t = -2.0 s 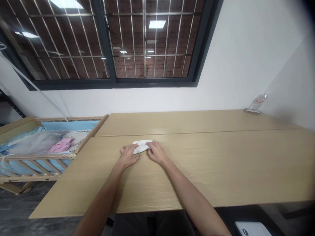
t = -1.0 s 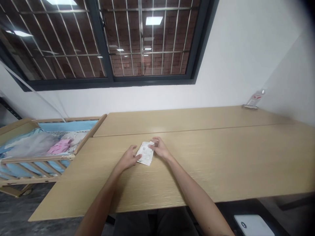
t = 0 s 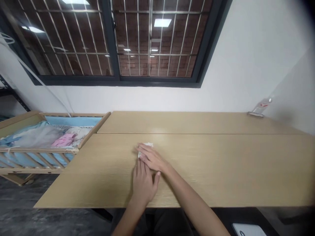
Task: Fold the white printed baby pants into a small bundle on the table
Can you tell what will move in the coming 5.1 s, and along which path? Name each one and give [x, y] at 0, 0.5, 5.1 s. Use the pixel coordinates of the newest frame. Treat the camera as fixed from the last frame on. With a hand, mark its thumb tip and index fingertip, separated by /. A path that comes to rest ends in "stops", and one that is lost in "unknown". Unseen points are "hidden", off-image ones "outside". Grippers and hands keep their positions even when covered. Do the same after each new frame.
white printed baby pants: [145, 151] [144, 155] [153, 176]
left hand: [156, 173]/[147, 158] [154, 174]/[149, 162] [135, 153]/[138, 151]
right hand: [141, 156]/[136, 148] [143, 152]/[140, 146] [166, 148]/[163, 144]

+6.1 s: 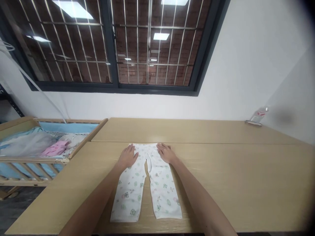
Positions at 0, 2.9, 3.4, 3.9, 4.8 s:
white printed baby pants: [147, 174] [132, 180] [129, 181] [129, 172] [129, 179]
right hand: [159, 149]/[156, 146] [132, 140]/[132, 138] [130, 141]/[129, 140] [108, 220]/[98, 204] [131, 150]/[128, 144]

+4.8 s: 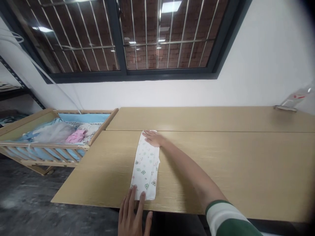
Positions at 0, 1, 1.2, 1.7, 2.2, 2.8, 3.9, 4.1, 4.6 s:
white printed baby pants: [146, 165] [158, 165] [158, 164] [161, 171] [163, 163] [159, 150] stops
left hand: [144, 208]/[144, 192] [150, 204]/[154, 193] [149, 200]/[154, 193] [151, 216]/[155, 206] [148, 184]/[152, 181] [153, 135]/[153, 136] [162, 171]/[158, 160] [160, 169]/[158, 160] [152, 157]/[153, 160]
right hand: [145, 139]/[142, 133] [169, 191]/[162, 183] [173, 209]/[165, 191] [176, 223]/[169, 204] [178, 189]/[171, 185] [165, 136]/[167, 135] [154, 147]/[149, 140] [155, 143]/[150, 135] [164, 155]/[161, 146]

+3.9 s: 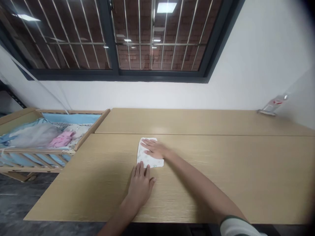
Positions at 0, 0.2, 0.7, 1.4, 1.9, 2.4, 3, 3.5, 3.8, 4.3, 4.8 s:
white printed baby pants: [149, 154] [150, 154] [150, 152] [151, 149] [150, 148] [150, 146] [151, 148] [150, 148] [151, 146] [147, 150] [149, 152]
left hand: [152, 177]/[149, 165] [150, 175]/[149, 165] [142, 163]/[143, 166] [144, 151]/[143, 152] [142, 146]/[139, 150] [157, 158]/[152, 143] [153, 156]/[148, 143] [147, 154]/[147, 145] [145, 150]/[145, 147] [142, 145]/[141, 149] [144, 155]/[143, 147]
right hand: [145, 152]/[140, 144] [146, 147]/[142, 139] [154, 160]/[151, 150] [157, 149]/[156, 148] [158, 145]/[160, 139] [151, 152]/[148, 142] [154, 154]/[156, 141] [155, 154]/[153, 145] [157, 149]/[155, 145] [155, 151]/[158, 140] [157, 147]/[160, 142]

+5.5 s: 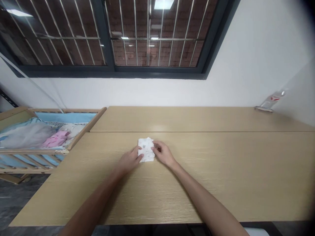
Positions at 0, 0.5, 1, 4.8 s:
white printed baby pants: [146, 149] [146, 148] [144, 150] [117, 199]
left hand: [142, 154]/[142, 150] [149, 164]/[148, 156] [154, 172]/[148, 160] unknown
right hand: [153, 147]/[152, 142] [154, 146]/[152, 142] [143, 161]/[136, 153] [163, 169]/[149, 166]

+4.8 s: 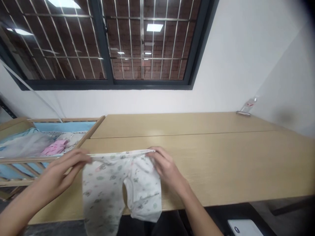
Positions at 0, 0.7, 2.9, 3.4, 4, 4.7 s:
white printed baby pants: [122, 180] [144, 178] [146, 166] [146, 165] [143, 165] [133, 168]
right hand: [155, 159]/[145, 156] [157, 151]/[153, 152] [154, 138]/[157, 139] unknown

